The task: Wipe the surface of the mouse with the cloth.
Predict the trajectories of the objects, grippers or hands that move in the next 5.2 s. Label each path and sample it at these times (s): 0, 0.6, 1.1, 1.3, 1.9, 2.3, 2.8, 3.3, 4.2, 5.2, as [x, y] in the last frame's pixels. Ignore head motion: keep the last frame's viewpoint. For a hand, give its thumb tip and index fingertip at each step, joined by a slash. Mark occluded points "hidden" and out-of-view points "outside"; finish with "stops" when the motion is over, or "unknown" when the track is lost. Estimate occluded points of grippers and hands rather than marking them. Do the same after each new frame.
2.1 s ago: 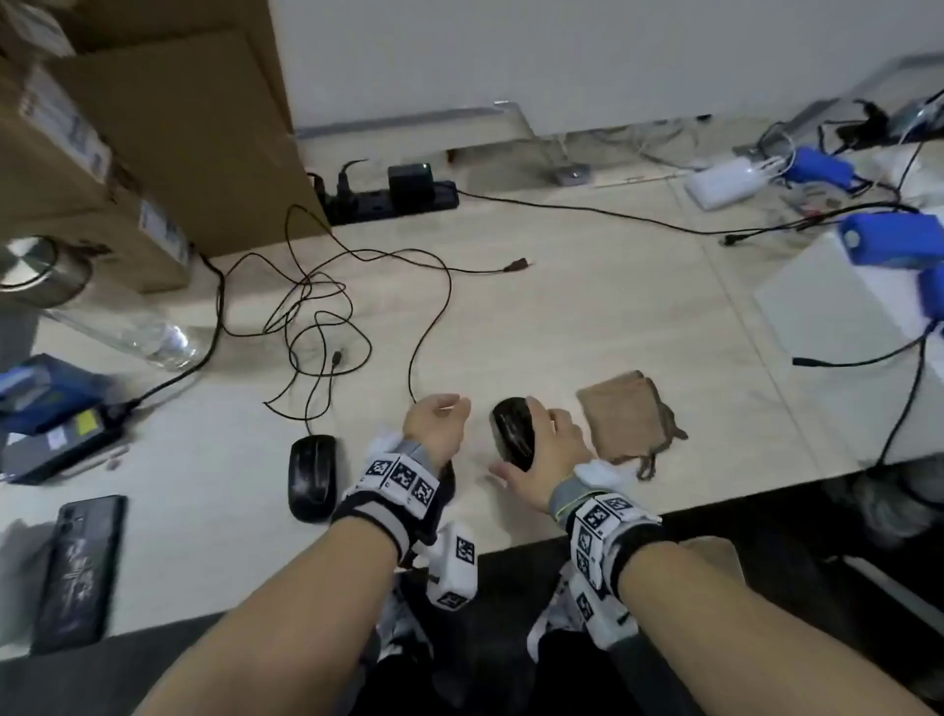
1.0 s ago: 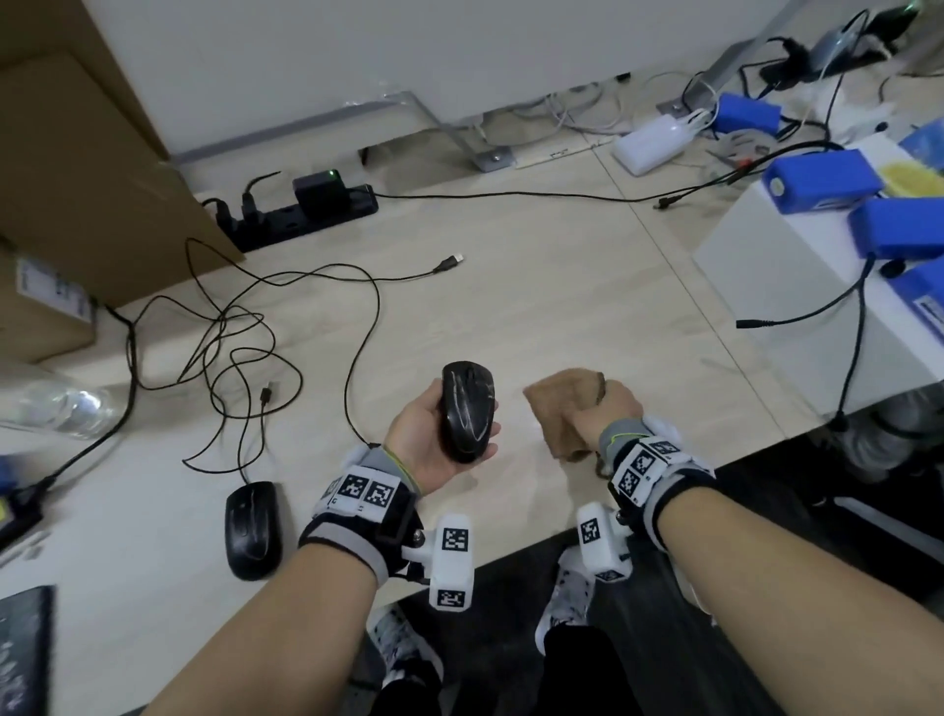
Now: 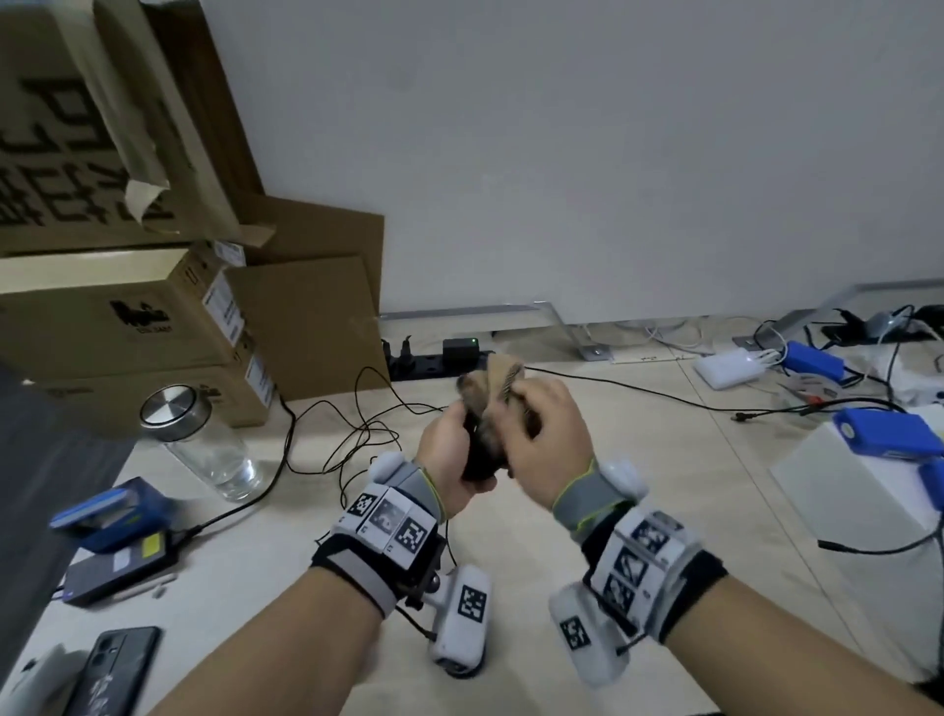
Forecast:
black wireless mouse: [478, 452] [477, 408] [472, 408] [459, 421] [451, 405] [449, 413] [455, 376] [459, 384] [450, 399] [440, 390]
brown cloth: [491, 396] [533, 366] [493, 355] [460, 374] [468, 370] [452, 380] [527, 356] [474, 338] [458, 351] [447, 355]
left hand: [481, 400]/[502, 409] [462, 382]/[496, 399] [462, 381]/[487, 394] [469, 375]/[486, 385] [478, 412]/[477, 402] [471, 423]/[467, 415] [459, 378]/[446, 338] [417, 348]/[463, 343] [442, 349]/[474, 356] [484, 392]/[471, 362]
right hand: [491, 405]/[501, 388] [546, 342]/[532, 359] [496, 368]/[494, 368] [471, 390]/[469, 379] [469, 387]/[471, 378] [460, 398]/[460, 393] [547, 329]/[533, 340] [490, 346]/[478, 339] [462, 366]/[467, 353] [453, 397]/[444, 377]

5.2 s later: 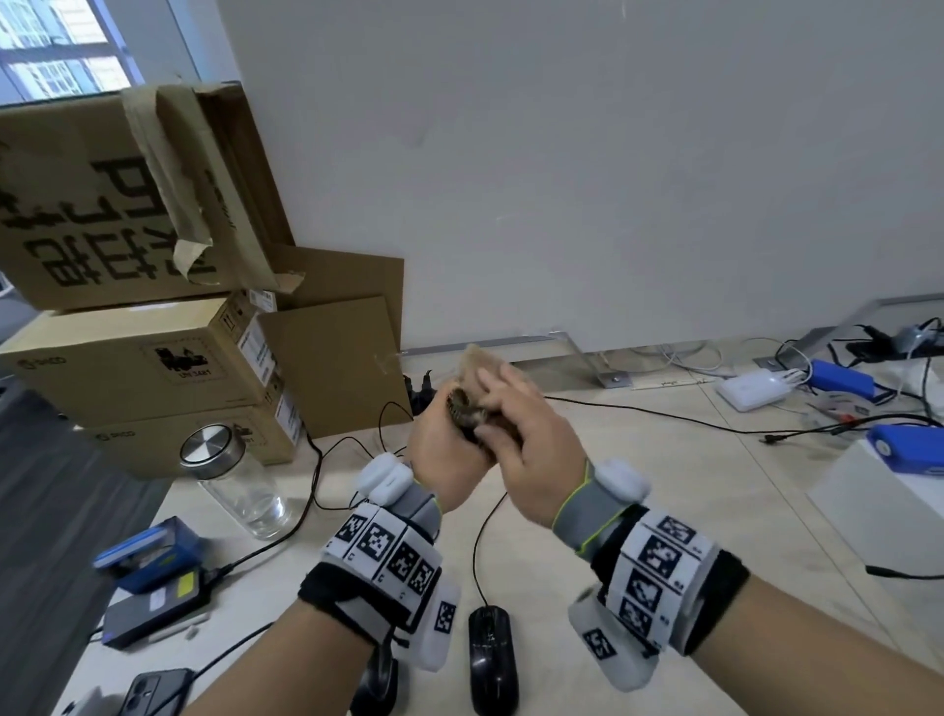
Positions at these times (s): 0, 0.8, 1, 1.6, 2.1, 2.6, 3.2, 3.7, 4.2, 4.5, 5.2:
black wireless mouse: [466, 422] [460, 444] [487, 433] [479, 423] [482, 445] [487, 436] [480, 434] [476, 421] [480, 437] [469, 431] [455, 470]
brown cloth: [474, 387] [456, 404] [505, 371] [554, 363] [492, 388] [511, 379] [507, 393] [539, 375] [517, 383] [516, 376] [463, 434]
left hand: [509, 422]/[495, 394] [459, 376]/[493, 389] [463, 401]/[504, 430] [449, 395]/[499, 414] [462, 392]/[502, 412] [468, 398]/[502, 424] [459, 392]/[506, 417] [467, 386]/[500, 410] [462, 397]/[489, 419] [455, 389]/[489, 404] [420, 371]/[515, 387]
right hand: [480, 428]/[471, 410] [472, 432]/[454, 407] [505, 381]/[497, 373] [555, 336]/[554, 343] [494, 392]/[492, 378] [508, 377]/[508, 376] [513, 376]/[512, 374] [554, 354]/[549, 353] [516, 376]/[513, 372] [525, 365]/[516, 356] [472, 440]/[453, 408]

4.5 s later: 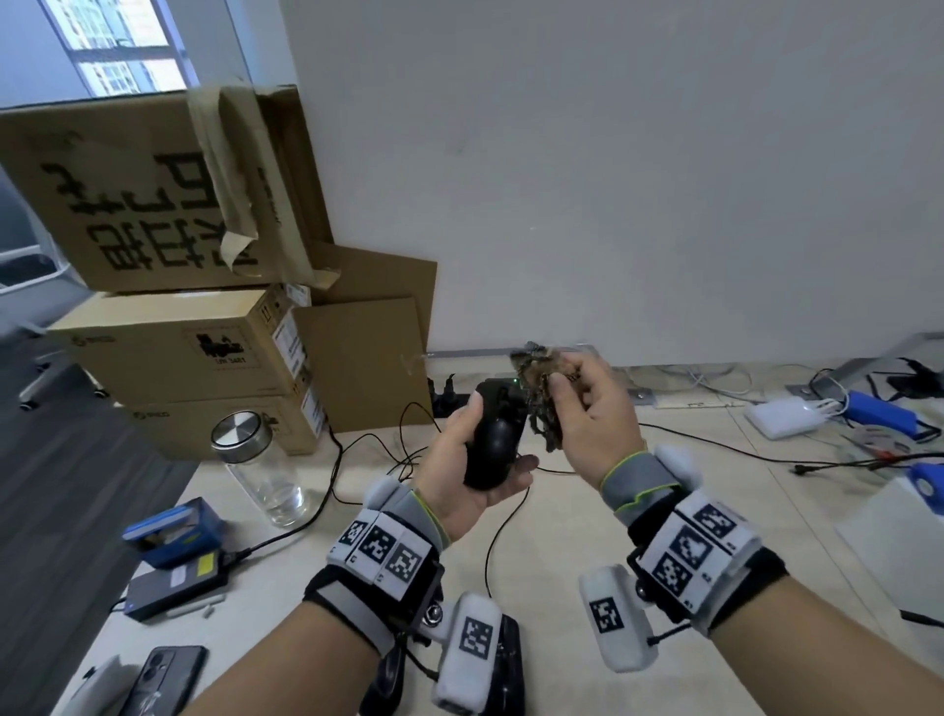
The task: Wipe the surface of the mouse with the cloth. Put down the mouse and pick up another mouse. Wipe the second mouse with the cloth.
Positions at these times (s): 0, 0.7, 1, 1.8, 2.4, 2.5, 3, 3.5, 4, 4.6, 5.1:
black wireless mouse: [496, 433] [482, 470] [513, 435] [492, 459] [577, 524] [604, 561] [673, 635] [683, 645] [697, 659] stops
brown cloth: [541, 384] [485, 437] [554, 402] [498, 433] [605, 509] [626, 532] [677, 593] [599, 561] [605, 446] [550, 416] [584, 421]
black wired mouse: [507, 669] [507, 669] [507, 669] [507, 669] [507, 669] [507, 669] [503, 662] [528, 602] [543, 512] [560, 471] [551, 455]
left hand: [480, 392]/[512, 410] [447, 372]/[539, 395] [535, 464]/[512, 431] [516, 459]/[515, 450] [571, 540]/[557, 508] [547, 540]/[533, 519] [526, 645]/[465, 608] [553, 606]/[525, 588] [494, 460]/[547, 478] [491, 409]/[566, 435] [476, 410]/[555, 434]
right hand: [552, 373]/[543, 363] [495, 444]/[477, 411] [564, 385]/[551, 403] [509, 451]/[497, 418] [558, 497]/[584, 507] [583, 539]/[620, 529] [650, 620]/[693, 598] [604, 547]/[605, 538] [618, 430]/[612, 417] [562, 416]/[547, 394] [596, 396]/[577, 405]

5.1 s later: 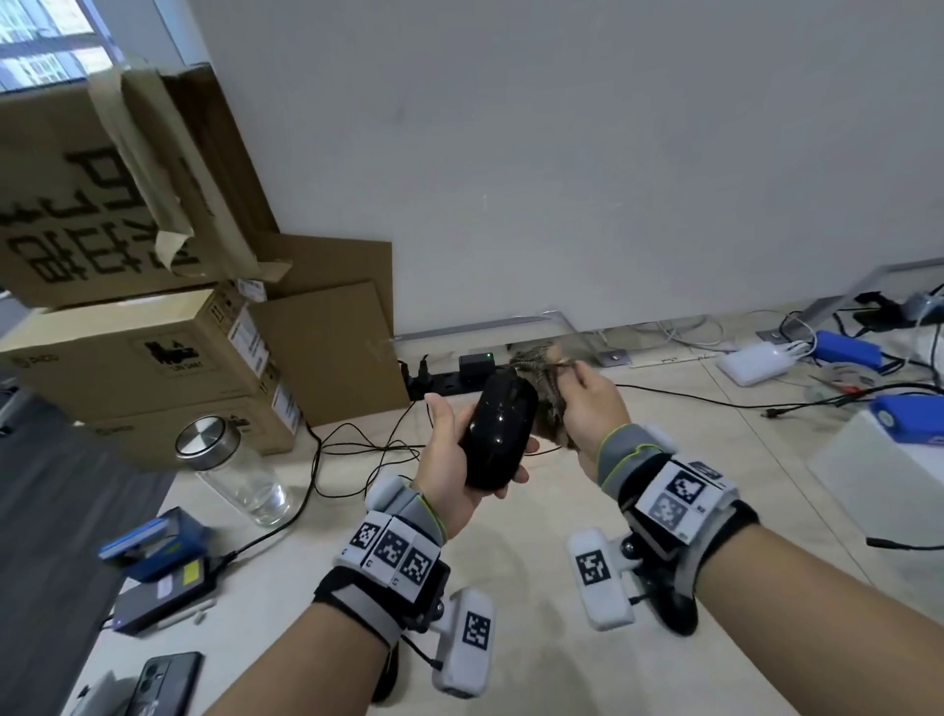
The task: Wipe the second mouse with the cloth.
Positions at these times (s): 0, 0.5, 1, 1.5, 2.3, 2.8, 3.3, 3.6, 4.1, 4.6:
brown cloth: [546, 390] [533, 392] [526, 361] [508, 383] [526, 375] [531, 370] [481, 408] [509, 385] [505, 380] [478, 388]
black wired mouse: [499, 430] [490, 405] [512, 412] [491, 426] [469, 412] [480, 429] [456, 416] [454, 419] [457, 423] [456, 433]
left hand: [433, 390]/[518, 406] [465, 384]/[497, 371] [534, 443]/[522, 408] [515, 441]/[511, 415] [459, 394]/[483, 399] [479, 409]/[496, 410] [457, 400]/[475, 389] [457, 390]/[477, 402] [445, 394]/[487, 428] [444, 391]/[488, 411]
right hand: [557, 364]/[538, 375] [540, 368]/[527, 356] [538, 353]/[527, 363] [529, 390]/[501, 369] [526, 395]/[519, 337] [514, 372]/[511, 370] [507, 439]/[476, 413] [519, 413]/[497, 380] [496, 379]/[504, 369] [463, 402]/[473, 394]

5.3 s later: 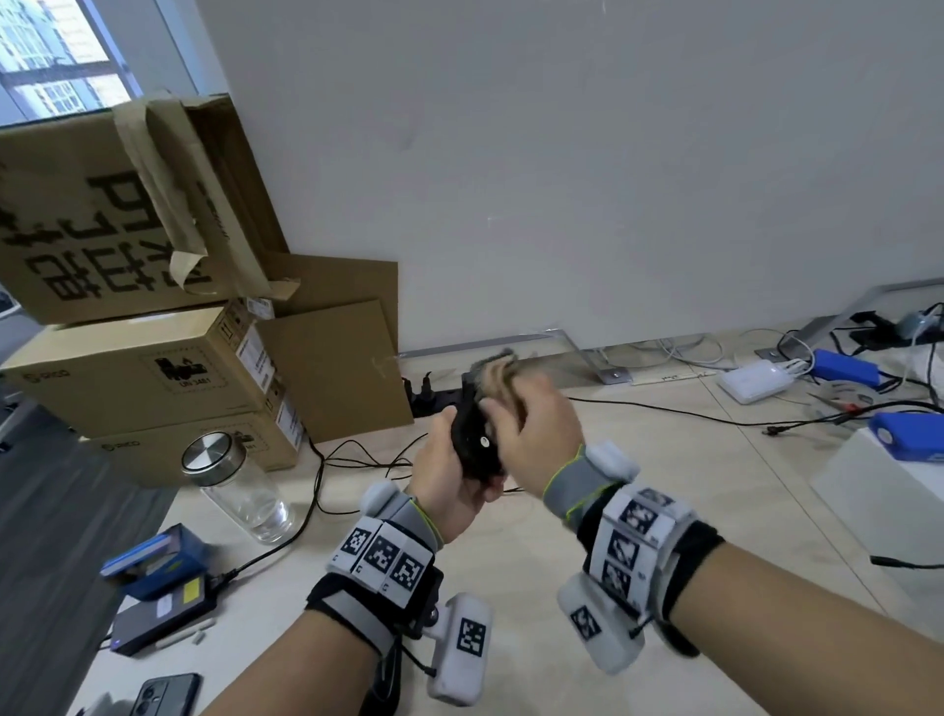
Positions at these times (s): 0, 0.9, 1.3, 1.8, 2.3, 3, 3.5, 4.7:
brown cloth: [497, 381] [473, 381] [487, 366] [463, 390] [499, 382] [515, 387] [487, 412] [525, 417]
black wired mouse: [475, 431] [483, 436] [479, 432] [461, 446] [469, 429] [485, 437] [467, 445] [475, 427]
left hand: [457, 408]/[505, 423] [457, 400]/[499, 427] [454, 408]/[491, 435] [445, 396]/[488, 419] [445, 404]/[497, 436] [464, 417]/[504, 437] [469, 413]/[484, 429] [482, 435]/[476, 396]
right hand: [487, 401]/[498, 408] [484, 391]/[479, 373] [494, 379]/[486, 368] [466, 418]/[464, 407] [510, 383]/[501, 377] [516, 387]/[511, 386] [486, 426]/[482, 407] [541, 404]/[525, 410]

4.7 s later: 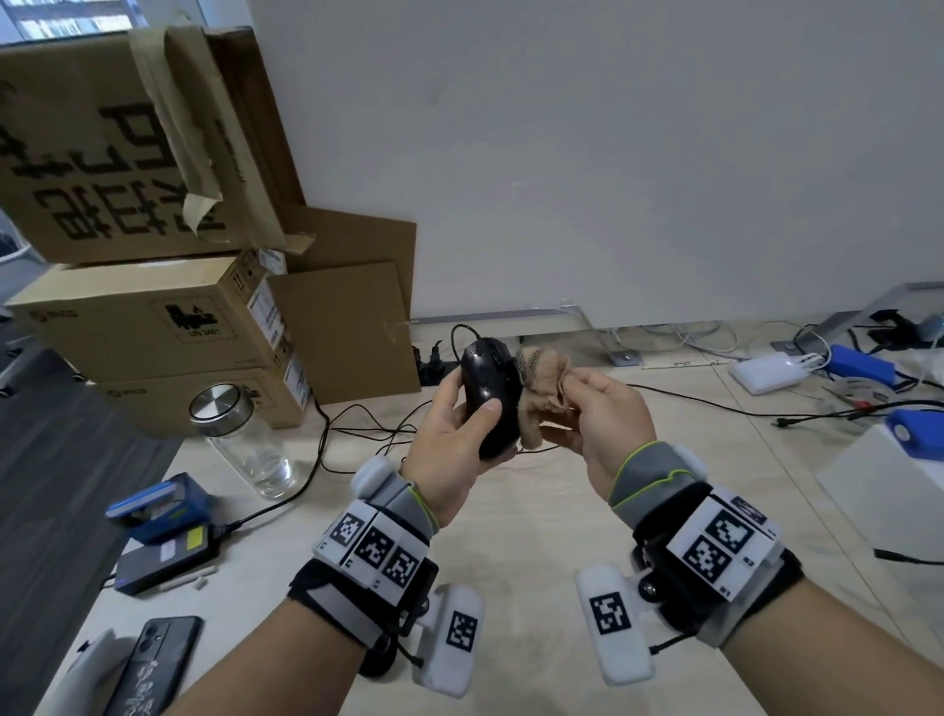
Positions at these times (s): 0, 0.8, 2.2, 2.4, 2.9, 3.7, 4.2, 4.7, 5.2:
brown cloth: [543, 390] [557, 417] [552, 378] [555, 370] [575, 367] [553, 395] [567, 384] [544, 378] [524, 395]
black wired mouse: [491, 396] [500, 403] [515, 389] [521, 396] [515, 388] [514, 368] [523, 377] [498, 391] [491, 429]
left hand: [497, 404]/[494, 364] [509, 417]/[496, 371] [533, 415]/[532, 362] [542, 417]/[539, 364] [519, 401]/[514, 357] [529, 396]/[513, 341] [529, 398]/[514, 349] [489, 360]/[522, 368] [532, 454]/[527, 420]
right hand: [560, 377]/[544, 382] [579, 370]/[552, 381] [539, 373]/[545, 344] [550, 345]/[547, 353] [591, 349]/[574, 350] [542, 383]/[530, 377] [562, 366]/[554, 361] [537, 360]/[531, 354] [533, 423]/[502, 372]

